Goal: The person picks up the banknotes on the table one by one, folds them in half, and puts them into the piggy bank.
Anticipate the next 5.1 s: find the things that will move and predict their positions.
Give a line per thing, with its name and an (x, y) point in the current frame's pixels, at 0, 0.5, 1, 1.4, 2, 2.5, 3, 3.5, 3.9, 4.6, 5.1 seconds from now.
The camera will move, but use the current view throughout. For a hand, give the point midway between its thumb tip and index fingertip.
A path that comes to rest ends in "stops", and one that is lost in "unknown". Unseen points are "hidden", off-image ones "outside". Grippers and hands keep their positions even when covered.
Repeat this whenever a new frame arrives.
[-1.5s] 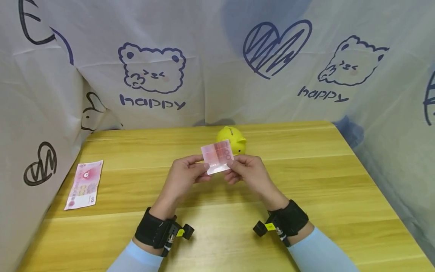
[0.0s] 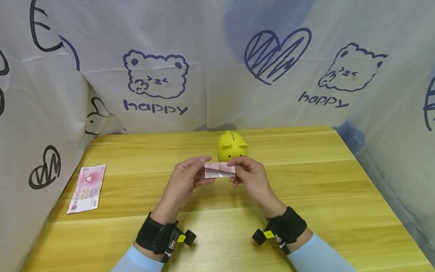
pink banknote: (220, 170) (221, 175) (219, 180) (217, 176) (218, 166) (218, 169) (220, 169) (222, 174) stops
left hand: (207, 159) (213, 167) (214, 173) (211, 169) (207, 163) (207, 163) (210, 164) (217, 171) stops
right hand: (229, 164) (223, 168) (221, 174) (222, 175) (226, 164) (226, 166) (228, 165) (222, 171) stops

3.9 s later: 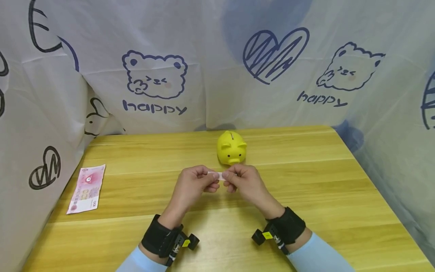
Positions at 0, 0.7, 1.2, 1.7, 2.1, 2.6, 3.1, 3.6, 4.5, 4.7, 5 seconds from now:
pink banknote: (221, 176) (220, 175) (221, 175) (221, 172) (223, 171) (228, 163) (246, 131) (239, 127) (237, 123) stops
left hand: (216, 174) (215, 174) (216, 173) (215, 172) (214, 171) (218, 169) (219, 146) (227, 139) stops
right hand: (222, 174) (221, 173) (224, 171) (227, 169) (228, 166) (226, 162) (245, 127) (237, 122) (236, 117) (232, 120) (230, 121)

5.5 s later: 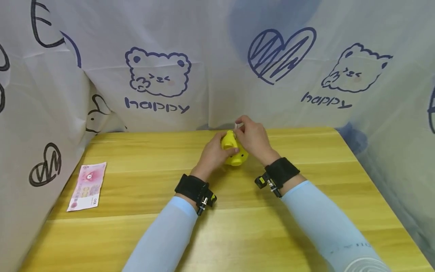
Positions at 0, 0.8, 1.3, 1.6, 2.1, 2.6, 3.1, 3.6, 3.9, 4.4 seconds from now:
left hand: (229, 141) (229, 140) (229, 140) (229, 140) (229, 140) (229, 140) (219, 144) (165, 157) (143, 161) (133, 169)
right hand: (233, 126) (236, 126) (233, 133) (231, 137) (233, 138) (234, 139) (246, 139) (254, 153) (252, 157) (250, 160)

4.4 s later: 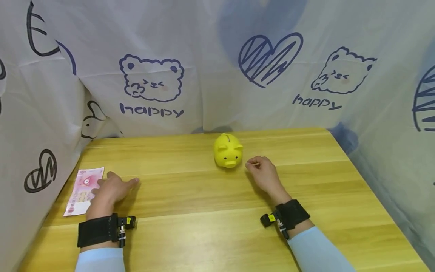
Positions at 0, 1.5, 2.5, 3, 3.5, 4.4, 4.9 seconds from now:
pink banknote: (84, 191) (214, 188) (210, 176) (211, 166) (212, 165) (214, 177) (210, 176)
left hand: (128, 173) (206, 196) (205, 171) (203, 162) stops
right hand: (244, 162) (231, 182) (230, 159) (222, 163) (224, 159) (221, 162) (216, 173)

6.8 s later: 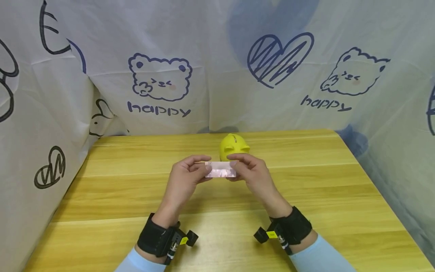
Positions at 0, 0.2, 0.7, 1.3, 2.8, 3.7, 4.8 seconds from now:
pink banknote: (220, 169) (223, 175) (219, 175) (221, 167) (222, 167) (221, 174) (233, 161)
left hand: (211, 162) (217, 166) (213, 166) (213, 165) (211, 164) (216, 172) (225, 163)
right hand: (226, 162) (222, 171) (221, 172) (222, 169) (228, 164) (223, 172) (233, 157)

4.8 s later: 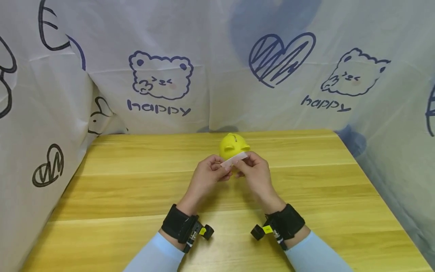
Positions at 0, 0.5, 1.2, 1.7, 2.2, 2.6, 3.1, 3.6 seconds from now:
pink banknote: (234, 160) (246, 129) (236, 123) (235, 125) (235, 125) (237, 124) (237, 128) hidden
left hand: (226, 163) (232, 141) (237, 145) stops
right hand: (233, 156) (244, 130) (233, 129) stops

